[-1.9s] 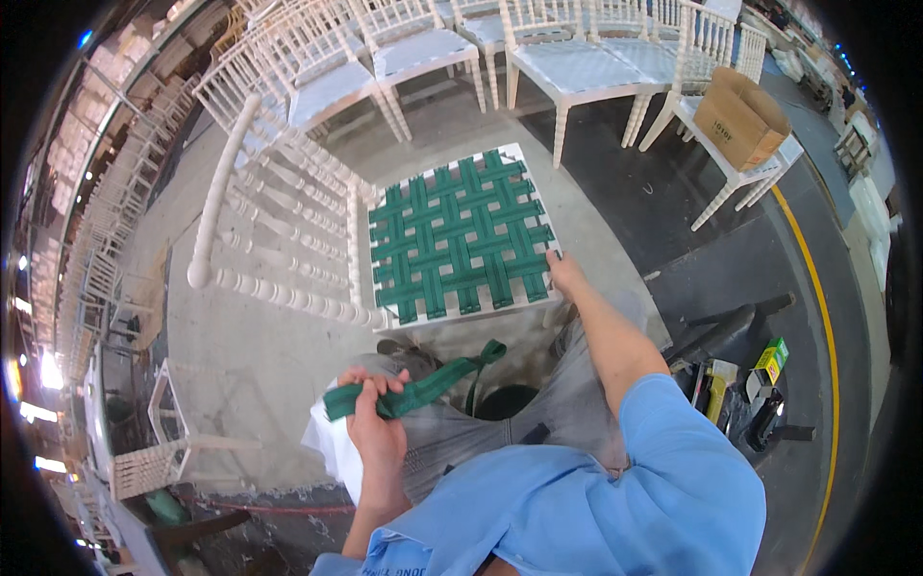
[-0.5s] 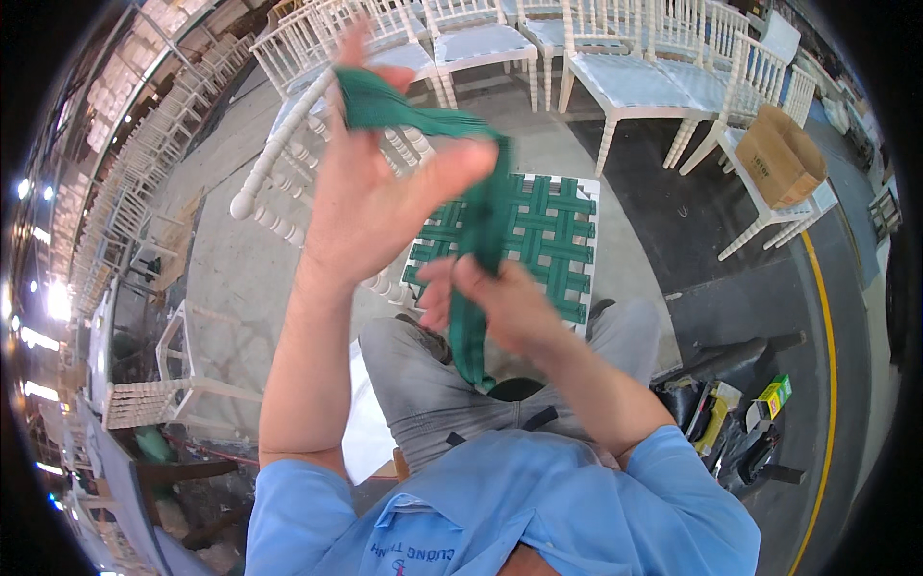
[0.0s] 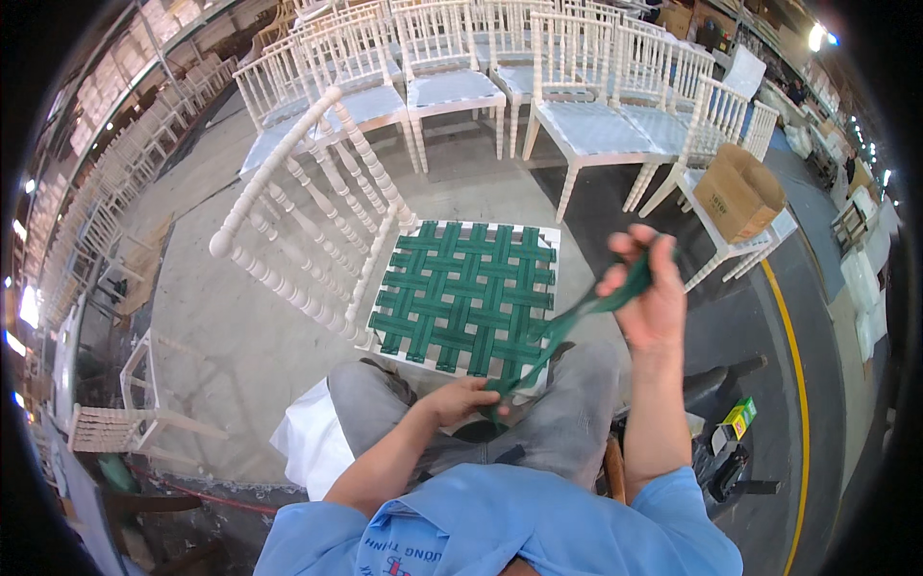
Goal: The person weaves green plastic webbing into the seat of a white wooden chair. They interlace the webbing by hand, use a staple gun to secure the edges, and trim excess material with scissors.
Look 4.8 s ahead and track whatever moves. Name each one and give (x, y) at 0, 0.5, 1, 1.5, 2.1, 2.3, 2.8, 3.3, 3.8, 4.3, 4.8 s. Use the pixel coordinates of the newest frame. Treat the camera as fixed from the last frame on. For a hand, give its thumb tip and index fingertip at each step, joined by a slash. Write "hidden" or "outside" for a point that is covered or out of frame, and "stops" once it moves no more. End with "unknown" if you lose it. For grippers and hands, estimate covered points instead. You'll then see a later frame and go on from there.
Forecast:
green webbing strap: (577, 314) (516, 365) (541, 309) (410, 368) (466, 395) (460, 364) (497, 356) (474, 332) (462, 314) (451, 328) (462, 318)
left hand: (498, 393)/(508, 392) (508, 399)/(519, 395) (469, 424)/(470, 400) (370, 308)/(390, 303) (445, 359)/(474, 361) (436, 330)/(466, 325) (450, 300)/(454, 302) (461, 314)/(454, 310) (455, 299)/(448, 311) (436, 275)/(430, 283) (432, 260)/(438, 271)
right hand: (670, 242)/(635, 231) (544, 314)/(505, 328) (581, 213)/(550, 221) (474, 427)/(475, 427) (523, 346)/(544, 339) (495, 347)/(486, 341) (548, 392)/(544, 384) (470, 336)/(473, 326) (468, 295)/(456, 302) (436, 341)/(433, 348) (479, 299)/(471, 280)

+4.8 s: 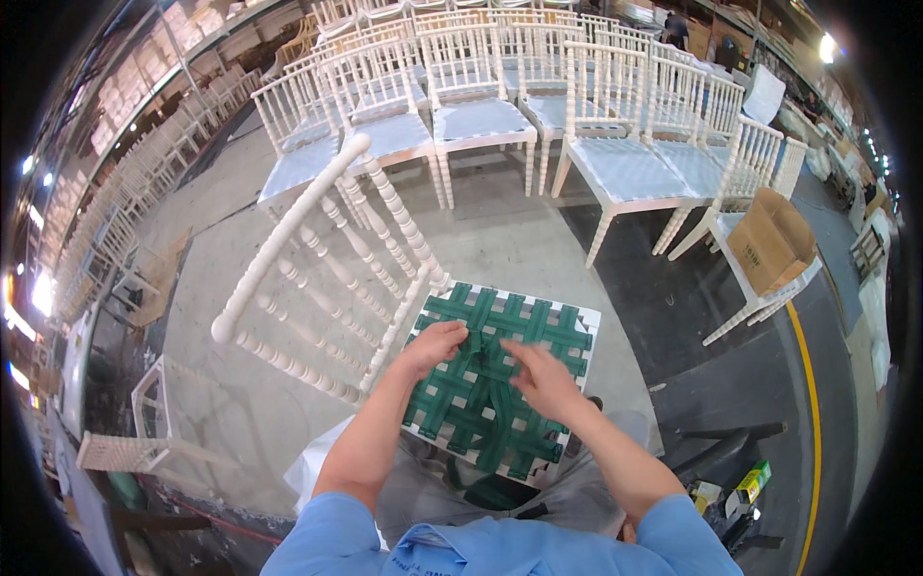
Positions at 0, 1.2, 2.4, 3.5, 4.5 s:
green webbing strap: (495, 392) (484, 375) (473, 342) (500, 382) (489, 378)
yellow pneumatic staple gun: (704, 498) hidden hidden (705, 508) (477, 285)
left hand: (466, 330)/(473, 340) (473, 357)/(470, 345) (459, 326)/(452, 303) (461, 319)/(450, 293) (468, 321)/(454, 297)
right hand: (515, 379)/(509, 359) (486, 346)/(485, 340) (455, 297)/(459, 297) (691, 513)/(700, 511) (453, 278)/(462, 281)

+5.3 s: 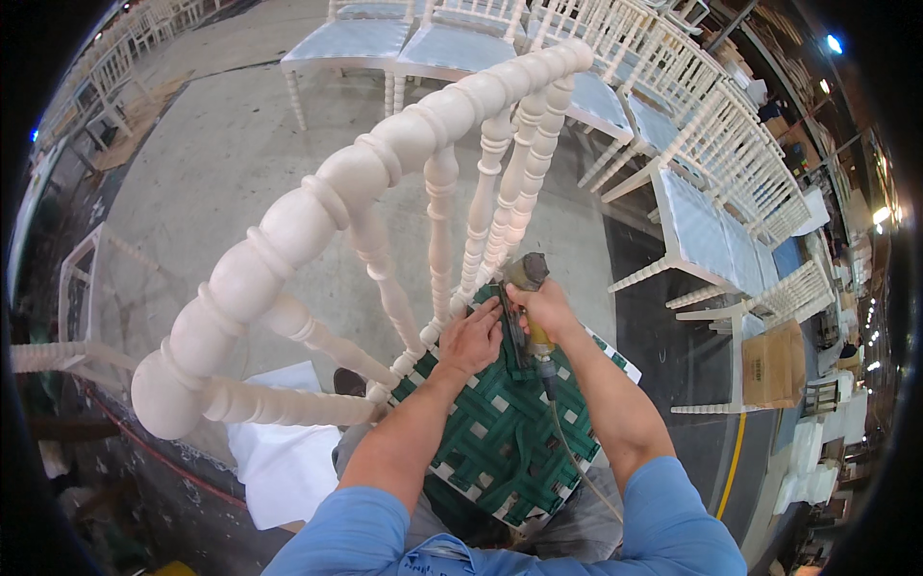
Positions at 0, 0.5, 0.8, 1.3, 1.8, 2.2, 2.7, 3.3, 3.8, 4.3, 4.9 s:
white wooden chair with green woven seat: (483, 389) (483, 389) (483, 389) (483, 389) (483, 389) (494, 347) (479, 339) (500, 313) (494, 310) (479, 312) (500, 318)
green webbing strap: (519, 418) (517, 420) (519, 419) (520, 423) (517, 421) (517, 421) (517, 421) (503, 405) (518, 470) (515, 421) (524, 440)
yellow pneumatic staple gun: (532, 310) (528, 312) (532, 312) (556, 322) (713, 562) outside stops
left hand: (499, 326)/(501, 308) (498, 326)/(500, 319) (496, 326)/(498, 319) (495, 324)/(496, 316) (477, 290)/(480, 283) (431, 390)/(432, 378) (441, 415)/(432, 407) (481, 424)/(465, 415) (504, 544)/(493, 545) (466, 389)/(446, 394) (474, 389)/(455, 398)
right hand: (506, 288)/(513, 297) (503, 290)/(509, 298) (506, 291)/(514, 298) (533, 294)/(537, 302) (695, 554)/(698, 552) (656, 554)/(644, 555) (664, 505)/(670, 493) (559, 409)/(543, 407) (513, 379)/(491, 393) (507, 432)/(497, 447) (514, 487)/(502, 503)

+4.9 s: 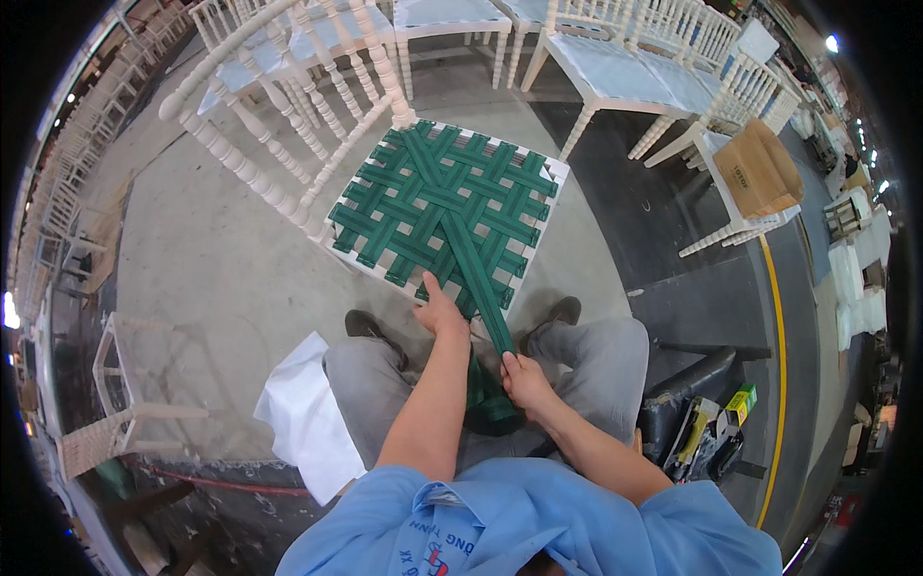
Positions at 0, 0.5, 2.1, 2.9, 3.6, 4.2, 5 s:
green webbing strap: (485, 295) (482, 301) (481, 313) (486, 313) (484, 304) (467, 327) (462, 326)
yellow pneumatic staple gun: (698, 429) (698, 429) (697, 427) (524, 326) (513, 327) (556, 329) (520, 324)
left hand: (426, 271)/(424, 293) (428, 271)/(427, 297) (493, 345)/(474, 345) (504, 350)/(490, 341) (504, 349)/(492, 338) (477, 291)/(485, 300) (473, 270)/(486, 279)
right hand: (506, 353)/(501, 375) (498, 349)/(497, 371) (689, 426)/(697, 417) (499, 316)/(504, 318) (487, 316)/(495, 319) (536, 311)/(537, 320) (494, 312)/(506, 313)

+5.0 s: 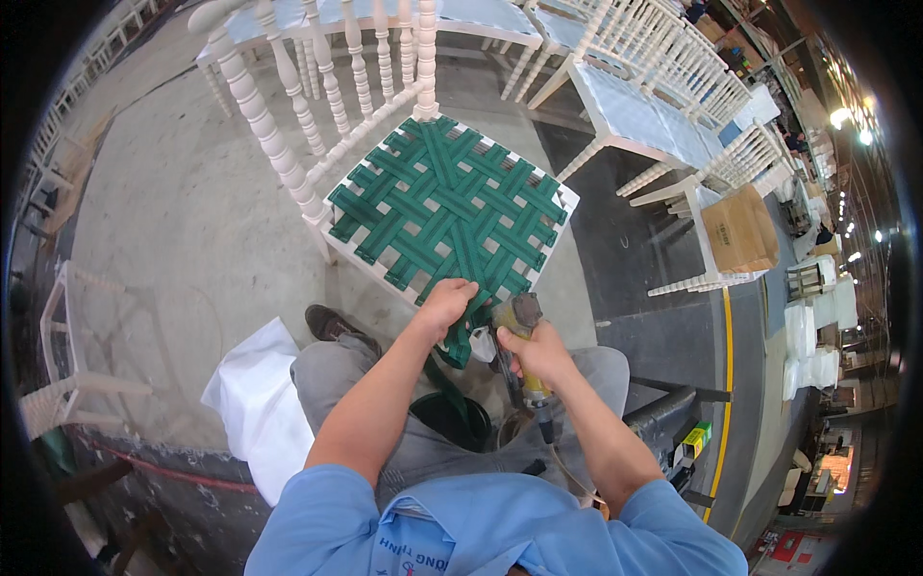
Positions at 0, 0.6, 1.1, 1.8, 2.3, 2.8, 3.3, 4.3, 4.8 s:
green webbing strap: (459, 338) (451, 339) (443, 349) (437, 354) (444, 350) (443, 346) (450, 343) (470, 355) (450, 376)
yellow pneumatic staple gun: (525, 346) (574, 360) (672, 459) (659, 454) stops
red and white handled scissors: (635, 517) (635, 517) (635, 517) (638, 510) (681, 513) (567, 325) (536, 325) (657, 507) hidden
left hand: (477, 283)/(486, 293) (480, 292)/(487, 299) (464, 325)/(458, 322) (470, 325)/(452, 321) (481, 295)/(485, 308) (474, 285)/(474, 305) (488, 302)/(487, 321) (484, 365)/(473, 362) (445, 357)/(462, 360)
right hand: (498, 329)/(506, 332) (556, 340)/(553, 338) (682, 436)/(673, 437) (621, 509)/(638, 502) (665, 495)/(679, 488) (549, 352)/(549, 317) (520, 349)/(516, 321) (657, 486)/(668, 479) (556, 194)/(559, 191)

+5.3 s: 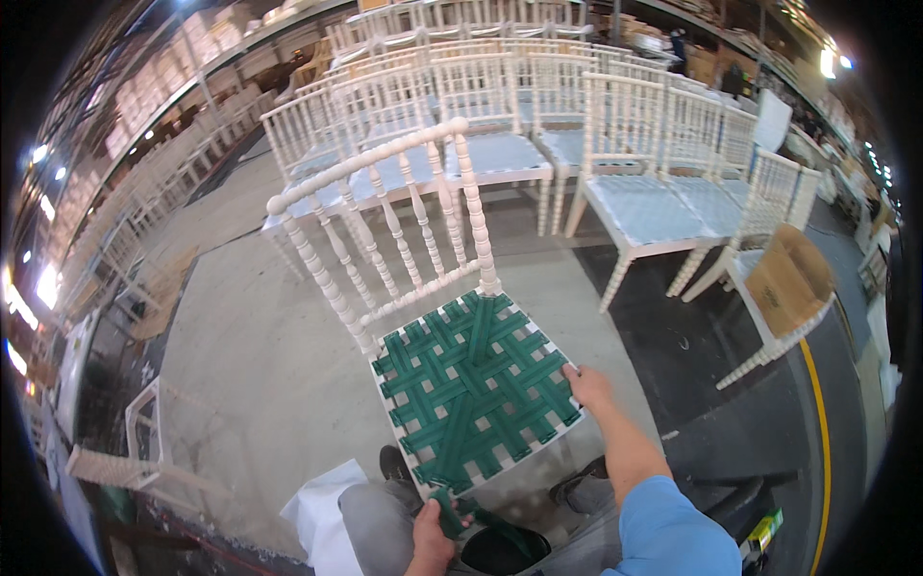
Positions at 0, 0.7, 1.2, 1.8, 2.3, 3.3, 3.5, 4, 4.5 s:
white wooden chair with green woven seat: (459, 363) (465, 386) (475, 382) (475, 382) (475, 382) (471, 386) (480, 385) (459, 390) (459, 390)
green webbing strap: (450, 516) (489, 538) (491, 482) (480, 437) (472, 410) (496, 441) (501, 445) (490, 428) (489, 430)
left hand: (431, 500)/(444, 496) (487, 531)/(495, 521) (458, 440)/(462, 433) (473, 415)/(465, 410) (456, 395)/(455, 409) (420, 328)/(426, 335) (446, 352)/(457, 357) (440, 378)/(440, 368) (439, 369)/(440, 359)
right hand: (566, 367)/(577, 375) (526, 477)/(533, 477) (527, 529)/(523, 528) (476, 442)/(471, 433) (479, 394)/(467, 405) (529, 504)/(546, 494) (545, 504)/(552, 490) (459, 366)/(461, 358) (455, 371)/(452, 362)

